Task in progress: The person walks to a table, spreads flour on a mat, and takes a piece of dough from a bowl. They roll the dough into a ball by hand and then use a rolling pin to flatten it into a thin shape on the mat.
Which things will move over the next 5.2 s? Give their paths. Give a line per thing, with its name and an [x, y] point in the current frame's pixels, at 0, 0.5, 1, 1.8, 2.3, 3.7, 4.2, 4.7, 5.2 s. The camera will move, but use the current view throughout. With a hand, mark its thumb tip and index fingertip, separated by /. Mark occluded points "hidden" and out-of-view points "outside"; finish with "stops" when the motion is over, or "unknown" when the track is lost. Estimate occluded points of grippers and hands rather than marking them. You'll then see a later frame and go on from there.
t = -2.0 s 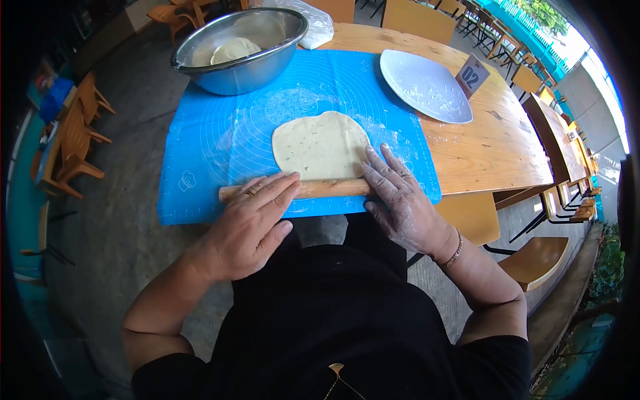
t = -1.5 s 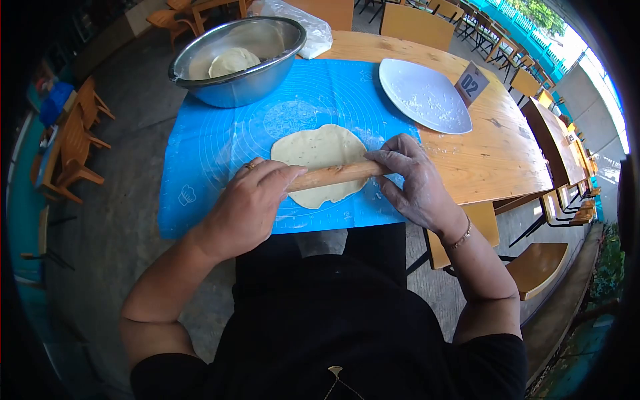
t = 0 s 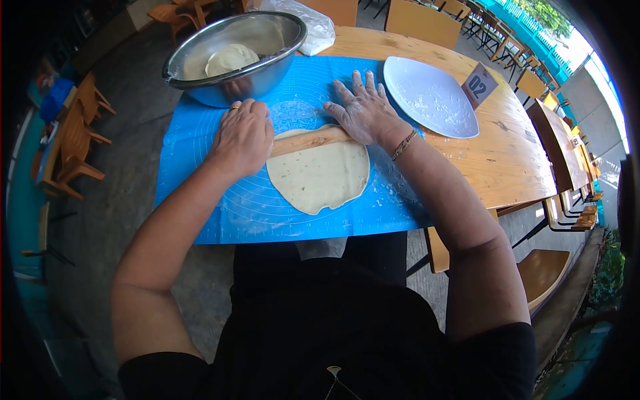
wooden rolling pin: [296, 143] [298, 133] [296, 128] [301, 130] [304, 163] [310, 205] [309, 225] [284, 141] [291, 135]
left hand: [269, 117]/[261, 115] [278, 104]/[261, 116] [277, 101]/[264, 108] [284, 112]/[271, 116] [305, 194]/[285, 145] [318, 194]/[297, 145] [301, 240]/[301, 197] [267, 151]/[273, 132] [281, 108]/[273, 100]

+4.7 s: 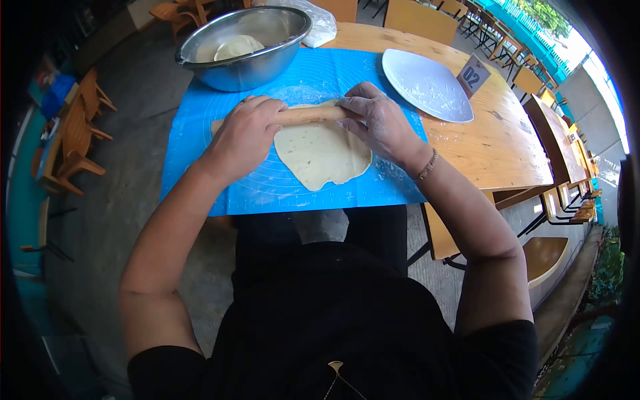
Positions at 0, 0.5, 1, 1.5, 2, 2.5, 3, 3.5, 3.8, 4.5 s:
wooden rolling pin: [292, 117] [296, 117] [294, 133] [295, 159] [301, 175] [301, 137] [316, 145] [306, 174] [308, 190] [313, 159]
left hand: [276, 126]/[282, 108] [289, 89]/[280, 84] [299, 138]/[280, 111] [292, 206]/[283, 155] [275, 197]/[288, 174] [285, 140]/[283, 127] [322, 126]/[304, 96] [329, 185]/[312, 140] [326, 221]/[321, 168] [300, 167]/[319, 145]
right hand: [341, 124]/[340, 108] [323, 82]/[325, 67] [315, 111]/[334, 81] [331, 172]/[346, 124] [365, 194]/[352, 164] [357, 137]/[346, 119] [337, 116]/[341, 89] [350, 161]/[359, 126] [358, 193]/[361, 155] [371, 154]/[351, 133]

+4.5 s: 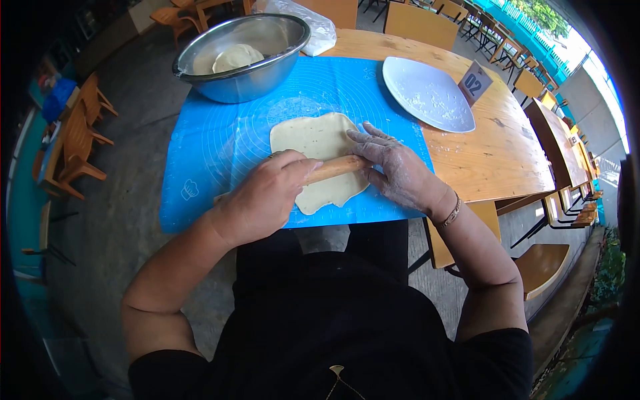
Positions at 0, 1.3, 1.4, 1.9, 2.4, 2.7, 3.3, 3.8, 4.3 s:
wooden rolling pin: [312, 175] [301, 120] [301, 117] [294, 107] [312, 132] [314, 178] [310, 150] [300, 132] [295, 131]
left hand: [299, 184]/[318, 161] [286, 99]/[278, 100] [288, 97]/[280, 98] [277, 104]/[266, 103] [284, 140]/[289, 126] [309, 191]/[300, 149] [301, 129]/[286, 93] [282, 90]/[269, 102] [304, 147]/[283, 109]
right hand: [371, 168]/[351, 147] [311, 79]/[324, 69] [309, 75]/[324, 67] [319, 63]/[326, 70] [387, 125]/[370, 112] [389, 180]/[375, 152] [335, 108]/[350, 84] [324, 70]/[343, 65] [332, 109]/[345, 83]

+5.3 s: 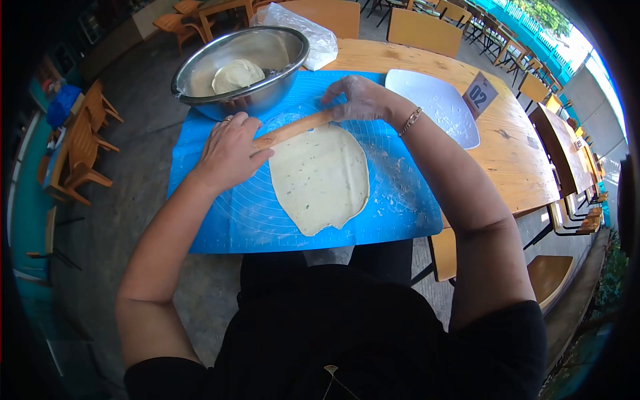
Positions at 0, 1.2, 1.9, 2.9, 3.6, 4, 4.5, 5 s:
wooden rolling pin: [282, 134] [304, 202] [293, 162] [293, 133] [287, 129] [308, 202] [309, 178] [308, 183]
left hand: [264, 141]/[257, 124] [311, 198]/[280, 158] [270, 131]/[254, 133] [284, 125]/[268, 112] [275, 137]/[266, 130] [295, 209]/[293, 188] [302, 164]/[282, 127] [307, 186]/[293, 144]
right hand: [333, 108]/[327, 97] [329, 171]/[345, 130] [294, 106]/[322, 74] [300, 99]/[315, 77] [340, 119]/[336, 107] [351, 185]/[364, 151] [333, 144]/[349, 109] [333, 155]/[353, 112]

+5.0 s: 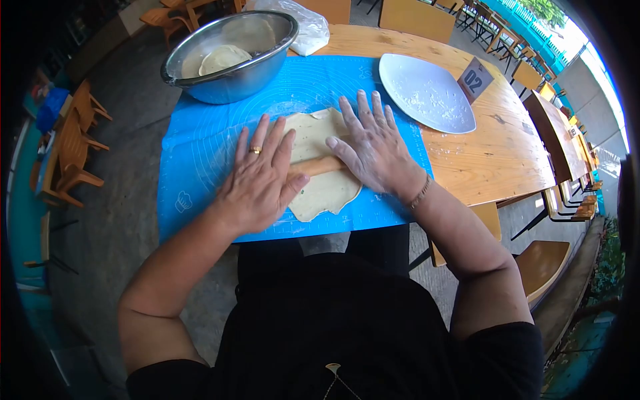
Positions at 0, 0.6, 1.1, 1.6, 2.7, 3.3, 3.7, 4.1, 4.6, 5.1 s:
wooden rolling pin: [303, 169] [296, 138] [301, 162] [302, 142] [293, 144] [293, 144] [282, 128] [281, 121] [280, 133] [282, 123]
left hand: [302, 172]/[286, 129] [291, 115]/[270, 93] [313, 180]/[295, 128] [298, 133]/[277, 108] [306, 142]/[278, 107] [312, 149]/[285, 108] [299, 114]/[275, 108] [302, 105]/[280, 92] [311, 142]/[289, 104] [307, 123]/[290, 93]
right hand: [329, 140]/[348, 96] [312, 89]/[338, 59] [334, 143]/[351, 95] [320, 106]/[342, 73] [317, 106]/[336, 71] [316, 106]/[335, 73] [307, 79]/[333, 54] [305, 69]/[330, 46] [304, 101]/[328, 67] [302, 87]/[326, 58]

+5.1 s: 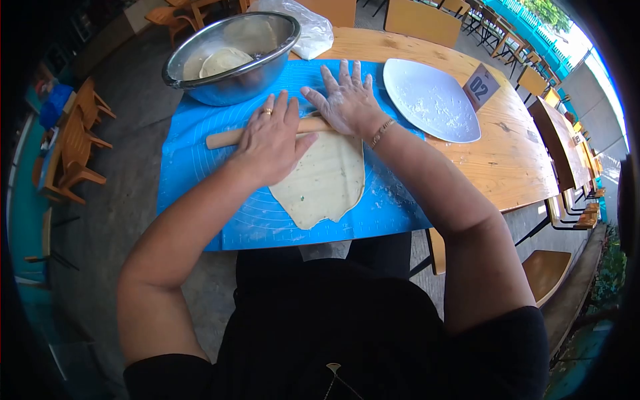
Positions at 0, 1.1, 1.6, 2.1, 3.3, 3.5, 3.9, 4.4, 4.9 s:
wooden rolling pin: [283, 129] [289, 190] [294, 181] [292, 207] [311, 246] [332, 140] [388, 109] stops
left hand: [308, 130]/[291, 99] [328, 170]/[287, 132] [325, 160]/[292, 123] [323, 210]/[299, 150] [290, 256]/[311, 231] [318, 184]/[344, 140] [340, 205]/[332, 156] [292, 141]/[278, 129] [295, 144]/[286, 139]
right hand: [304, 93]/[330, 63] [318, 158]/[340, 111] [323, 153]/[344, 113] [322, 181]/[339, 133] [390, 249]/[381, 222] [386, 201]/[392, 179] [405, 145]/[408, 121] [347, 117]/[344, 107] [334, 121]/[344, 116]

